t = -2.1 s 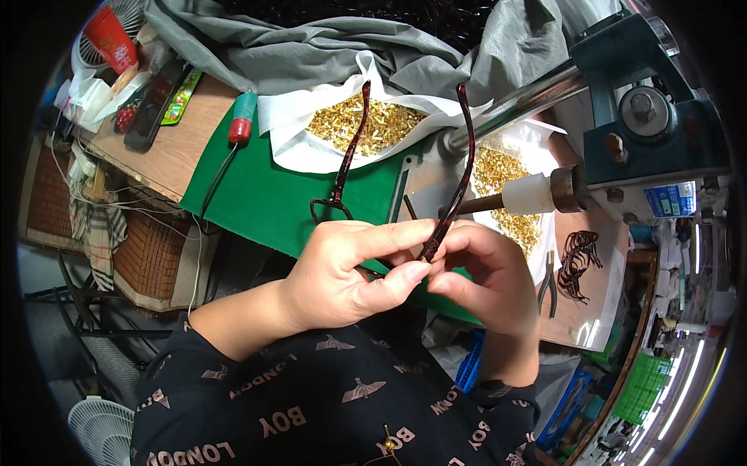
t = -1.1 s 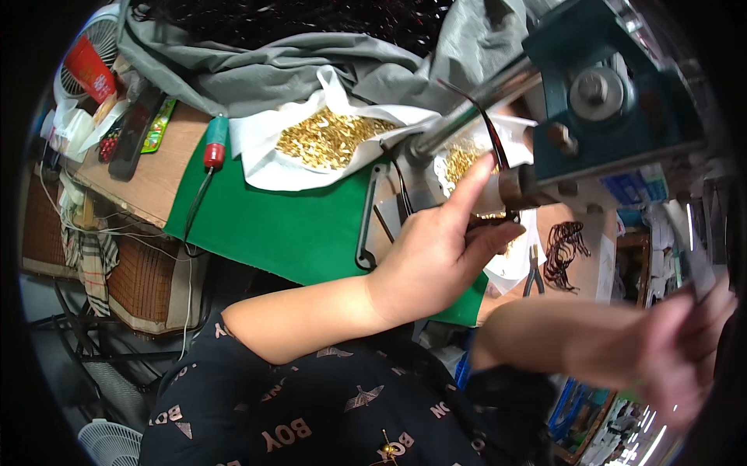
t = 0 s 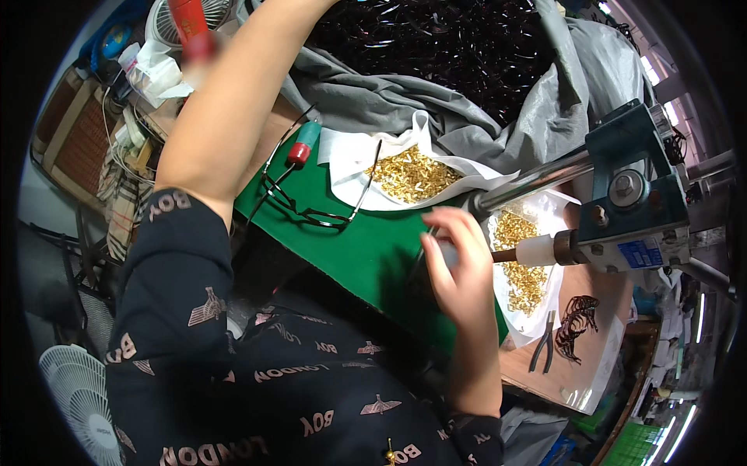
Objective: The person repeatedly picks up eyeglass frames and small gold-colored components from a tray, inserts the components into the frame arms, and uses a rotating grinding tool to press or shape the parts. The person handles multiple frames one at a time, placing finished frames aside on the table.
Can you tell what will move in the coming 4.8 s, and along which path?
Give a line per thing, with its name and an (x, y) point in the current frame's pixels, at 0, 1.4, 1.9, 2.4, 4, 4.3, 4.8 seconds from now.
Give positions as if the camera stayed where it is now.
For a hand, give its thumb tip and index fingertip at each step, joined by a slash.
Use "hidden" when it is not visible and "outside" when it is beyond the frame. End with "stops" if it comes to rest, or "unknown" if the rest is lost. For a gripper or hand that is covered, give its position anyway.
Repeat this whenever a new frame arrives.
dark red tortoiseshell eyeglass frame: hidden (330, 184) (327, 190) (359, 205) (428, 279) (439, 298) (510, 262)
left hand: outside (367, 227)/(367, 154) (367, 223)/(377, 178) (400, 241)/(412, 183) (449, 325)/(478, 257) (463, 332)/(493, 267) (543, 274)/(545, 219)
right hand: (428, 240)/(431, 224) (416, 172)/(428, 173) (418, 179)/(426, 170) (435, 204)/(432, 187) (457, 298)/(463, 289) (479, 311)/(487, 306) (705, 353)/(724, 313)

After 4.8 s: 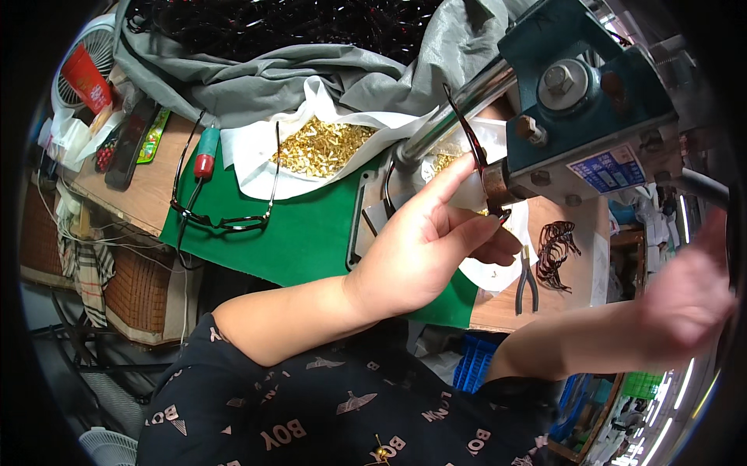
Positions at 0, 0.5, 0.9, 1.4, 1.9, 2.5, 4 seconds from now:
dark red tortoiseshell eyeglass frame: (444, 216) (412, 214) (317, 233) (303, 214) (340, 257) (345, 258) (298, 283)
small gold component: hidden hidden hidden hidden (423, 280) (408, 280) hidden
left hand: (485, 222)/(476, 154) (406, 180)/(428, 144) (316, 195)/(298, 137) (355, 245)/(364, 212) (384, 295)/(398, 210) (396, 307)/(424, 221) (379, 300)/(341, 214)

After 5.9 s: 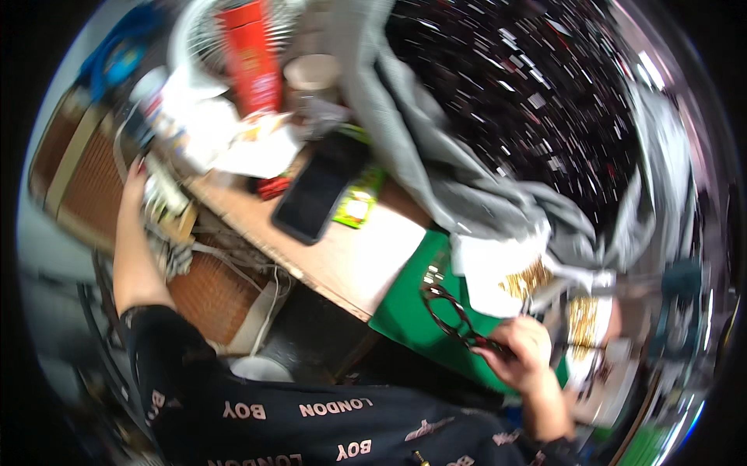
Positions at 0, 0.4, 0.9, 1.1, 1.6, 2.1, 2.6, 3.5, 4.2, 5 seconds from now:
dark red tortoiseshell eyeglass frame: (465, 326) (422, 310) (462, 334) stops
dark red tortoiseshell eyeglass frame: (458, 317) (422, 304) (459, 326) stops
dark red tortoiseshell eyeglass frame: hidden hidden hidden (602, 218) (509, 320) (525, 378) (529, 355) (534, 356) (567, 366) (597, 364)
red and teal electric screwdriver: (139, 134) (151, 121) hidden hidden hidden hidden hidden hidden hidden hidden
small gold component: hidden hidden hidden hidden hidden (546, 346) (565, 375) (556, 376) (584, 375) hidden
left hand: (156, 162)/(153, 150) (164, 139)/(154, 128) (541, 139)/(540, 130) (609, 196)/(610, 194) (548, 320)/(581, 250) (539, 407)/(560, 346) (542, 383)/(567, 361) (550, 384)/(566, 357) (588, 388)/(597, 351) (619, 376)/(628, 331)
right hand: (476, 351)/(494, 341) (433, 322)/(442, 309) (514, 393)/(529, 372) (536, 401)/(547, 388) (503, 279)/(508, 276) (544, 350)/(550, 348) (555, 382)/(569, 378) (558, 376)/(565, 370) (573, 391)/(581, 382) unknown

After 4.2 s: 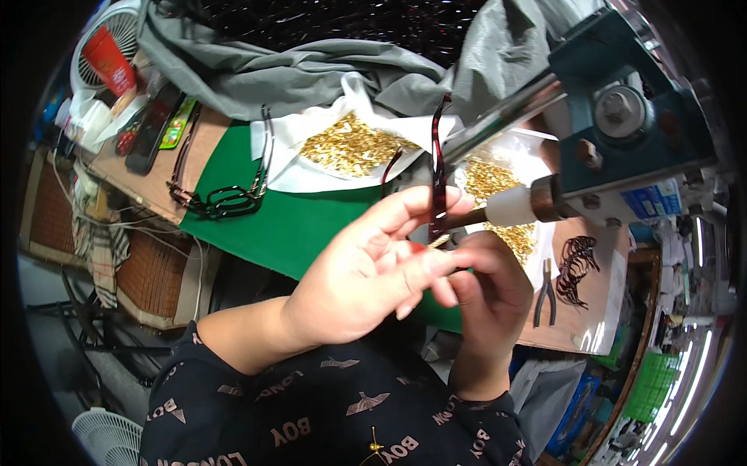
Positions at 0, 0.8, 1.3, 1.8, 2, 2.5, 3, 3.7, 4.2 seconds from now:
dark red tortoiseshell eyeglass frame: (414, 233) (485, 227) (340, 217) (319, 220) (320, 222) (375, 263) (374, 270) (454, 254) (485, 236)
metal press lever: hidden hidden hidden hidden hidden hidden hidden (728, 218) (713, 247)
left hand: (441, 260)/(455, 194) (540, 244)/(529, 163) (302, 163)/(326, 136) (373, 241)/(375, 182) (369, 253)/(376, 217) (408, 295)/(432, 239) (404, 309)/(434, 251) (486, 283)/(490, 199) (510, 249)/(512, 175)

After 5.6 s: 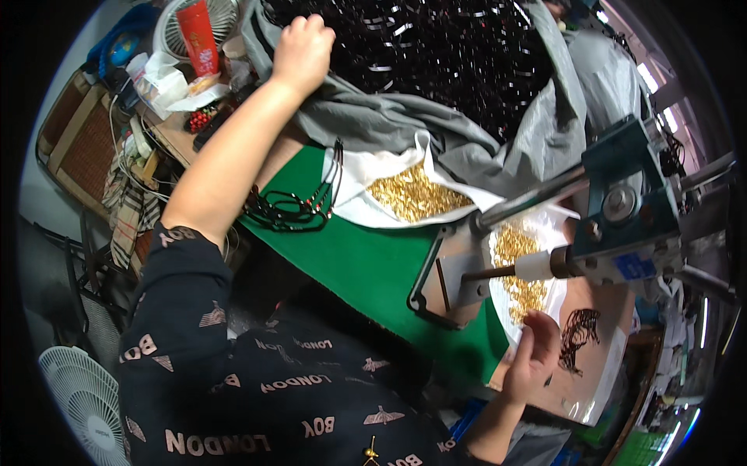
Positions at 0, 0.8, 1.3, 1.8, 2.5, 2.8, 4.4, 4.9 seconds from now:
dark red tortoiseshell eyeglass frame: hidden (231, 128) (337, 195) (344, 210) (373, 251) (401, 269) (510, 280) (374, 262)
metal press lever: (708, 283) (708, 283) (708, 283) (708, 283) hidden hidden (675, 314) hidden
small gold component: hidden hidden hidden hidden (420, 276) (441, 289) hidden hidden
left hand: (322, 44)/(328, 37) (241, 56)/(252, 35) (352, 213)/(355, 134) (382, 234)/(401, 193) (398, 284)/(434, 237) (422, 310)/(458, 255) (552, 282)/(563, 255) (342, 189)/(369, 196)
right hand: (523, 331)/(532, 316) (400, 195)/(407, 195) (423, 191)/(424, 190) (423, 209)/(430, 207) (426, 279)/(436, 271) (432, 298)/(462, 287) unknown

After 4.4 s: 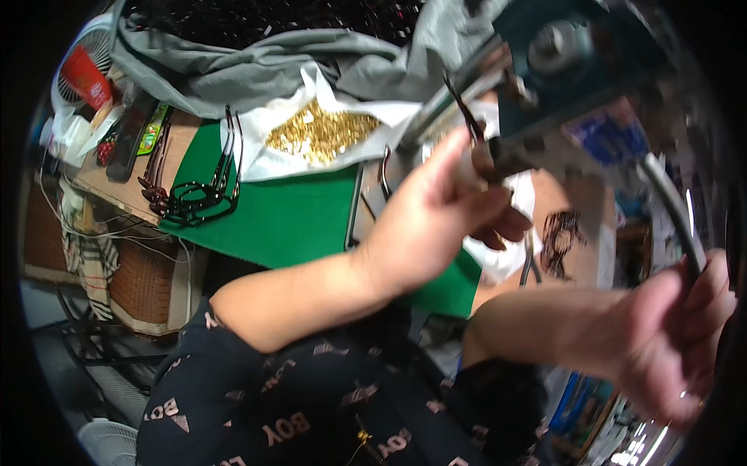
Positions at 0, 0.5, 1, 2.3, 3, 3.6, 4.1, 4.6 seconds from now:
dark red tortoiseshell eyeglass frame: (441, 198) (287, 221) (283, 225) (345, 244) (443, 209) (380, 235) (205, 182) (222, 167)
metal press lever: (677, 212) hidden hidden hidden (716, 170) (723, 173) hidden hidden
left hand: (497, 188)/(506, 151) (231, 157)/(262, 153) (338, 249)/(342, 214) (377, 272)/(398, 190) (481, 215)/(477, 129) (434, 242)/(391, 151) (230, 200)/(222, 172) (255, 21)/(251, 30)

